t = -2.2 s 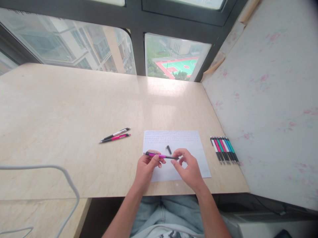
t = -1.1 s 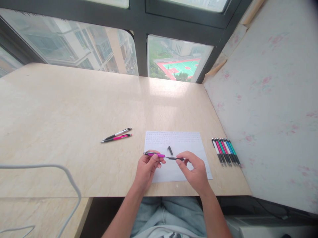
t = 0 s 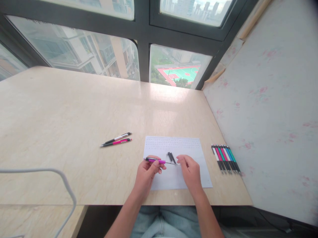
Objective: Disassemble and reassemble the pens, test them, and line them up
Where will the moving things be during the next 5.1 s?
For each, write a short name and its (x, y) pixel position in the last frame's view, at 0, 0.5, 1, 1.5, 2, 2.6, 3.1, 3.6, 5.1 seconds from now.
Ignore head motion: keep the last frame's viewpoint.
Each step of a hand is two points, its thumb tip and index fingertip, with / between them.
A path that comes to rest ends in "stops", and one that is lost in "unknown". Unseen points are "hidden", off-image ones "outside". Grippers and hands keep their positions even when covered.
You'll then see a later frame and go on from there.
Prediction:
thin ink refill: (170, 163) (171, 167) (172, 166) (173, 168) (170, 162) (171, 166) (182, 158) (180, 160) (180, 160)
left hand: (159, 160)/(160, 160) (164, 165)/(163, 165) (162, 162)/(159, 160) (165, 166)/(163, 165) (159, 161)/(156, 159) (164, 163)/(162, 162) (160, 161)/(157, 159) (165, 167)/(164, 167) (162, 164)/(161, 164)
right hand: (181, 157)/(176, 161) (175, 168)/(174, 169) (179, 168)/(176, 170) (177, 170)/(174, 170) (184, 165)/(182, 167) (176, 165)/(172, 167) (188, 165)/(185, 165) (171, 165)/(166, 168) (182, 158)/(179, 155)

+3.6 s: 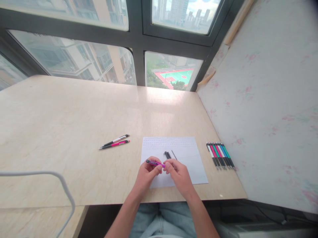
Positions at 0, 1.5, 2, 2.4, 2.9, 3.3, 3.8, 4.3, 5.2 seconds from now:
purple pen barrel: (156, 163) (156, 161) (161, 162) (182, 154) (181, 155) (183, 155) (183, 155) (183, 155) (183, 152)
left hand: (162, 165)/(161, 165) (158, 162)/(158, 162) (163, 165)/(162, 169) (162, 163)/(163, 165) (163, 165)/(165, 167) (166, 172)/(167, 176) (167, 169)/(168, 173) (166, 169)/(167, 173) (163, 166)/(166, 168)
right hand: (167, 163)/(163, 166) (179, 156)/(176, 153) (164, 174)/(161, 161) (183, 161)/(182, 157) (185, 161)/(184, 169) (170, 171)/(174, 182) (169, 171)/(171, 180) (172, 170)/(170, 179) (186, 159)/(185, 161)

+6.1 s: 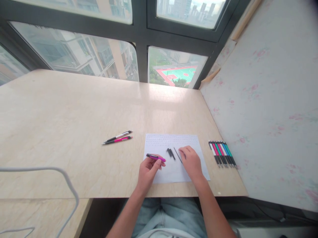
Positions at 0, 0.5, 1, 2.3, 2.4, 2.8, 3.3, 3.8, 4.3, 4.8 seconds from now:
purple pen barrel: (156, 157) (155, 156) (156, 157) (147, 153) (147, 152) (145, 151) (146, 151) (151, 153) (156, 157) (148, 153)
thin ink refill: (178, 155) (178, 155) (178, 155) (179, 156) (178, 155) (179, 155) (170, 161) (169, 161) (170, 163) (161, 157)
left hand: (161, 160)/(162, 159) (159, 159)/(161, 160) (159, 161)/(161, 162) (149, 154)/(150, 153) (149, 154)/(150, 153) (147, 153)/(148, 153) (148, 153)/(149, 153) (156, 156)/(156, 154) (160, 159)/(161, 157) (152, 155)/(152, 153)
right hand: (182, 151)/(178, 152) (169, 162)/(167, 163) (169, 164)/(164, 164) (184, 164)/(184, 164) (185, 163)/(184, 164) (185, 162)/(184, 165) (181, 167)/(177, 166) (179, 166)/(175, 166) (177, 164)/(172, 161) (179, 159)/(177, 159)

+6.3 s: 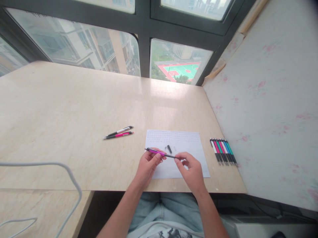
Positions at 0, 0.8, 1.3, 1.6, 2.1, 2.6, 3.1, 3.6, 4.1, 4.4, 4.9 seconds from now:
left hand: (161, 154)/(161, 152) (164, 157)/(163, 155) (163, 156)/(163, 155) (164, 158)/(164, 156) (164, 157)/(164, 155) (164, 158)/(165, 157) (158, 153)/(158, 151) stops
right hand: (177, 159)/(175, 158) (179, 158)/(176, 168) (179, 158)/(175, 164) (179, 158)/(177, 171) (177, 159)/(175, 163) (177, 160)/(175, 167) (179, 153)/(176, 155) (179, 150)/(174, 145) (177, 153)/(174, 153) (178, 158)/(176, 159) (178, 152)/(175, 152)

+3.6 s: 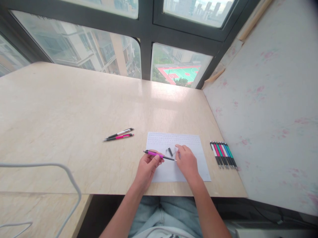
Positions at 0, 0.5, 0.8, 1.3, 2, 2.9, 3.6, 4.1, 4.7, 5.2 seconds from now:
black lower pen tube: (169, 158) (169, 157) (171, 157) (171, 157) (173, 161) (175, 159) (174, 160) (176, 158) (182, 152) (177, 148)
left hand: (159, 156)/(159, 155) (159, 155)/(159, 153) (159, 155)/(159, 153) (160, 155)/(159, 153) (165, 161)/(165, 158) (163, 158)/(163, 157) (163, 158)/(163, 156) (162, 156)/(161, 154) (155, 154)/(154, 152) (157, 154)/(156, 152)
right hand: (179, 153)/(175, 148) (178, 156)/(175, 156) (179, 161)/(177, 162) (179, 155)/(176, 154) (175, 161)/(172, 168) (176, 162)/(174, 159) (178, 158)/(175, 166) (179, 161)/(176, 160) (185, 155)/(184, 154) (177, 155)/(172, 149)

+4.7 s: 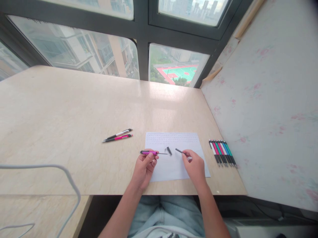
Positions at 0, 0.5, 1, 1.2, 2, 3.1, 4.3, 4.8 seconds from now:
black lower pen tube: (180, 151) (175, 147) (176, 148) (176, 148) (176, 148) (176, 148) (176, 150) (181, 152)
right hand: (184, 154)/(183, 153) (176, 154)/(171, 148) (176, 154)/(172, 151) (177, 155)/(175, 156) (180, 158)/(179, 160) (183, 159)/(183, 160) (179, 154)/(178, 152) (185, 156)/(183, 154)

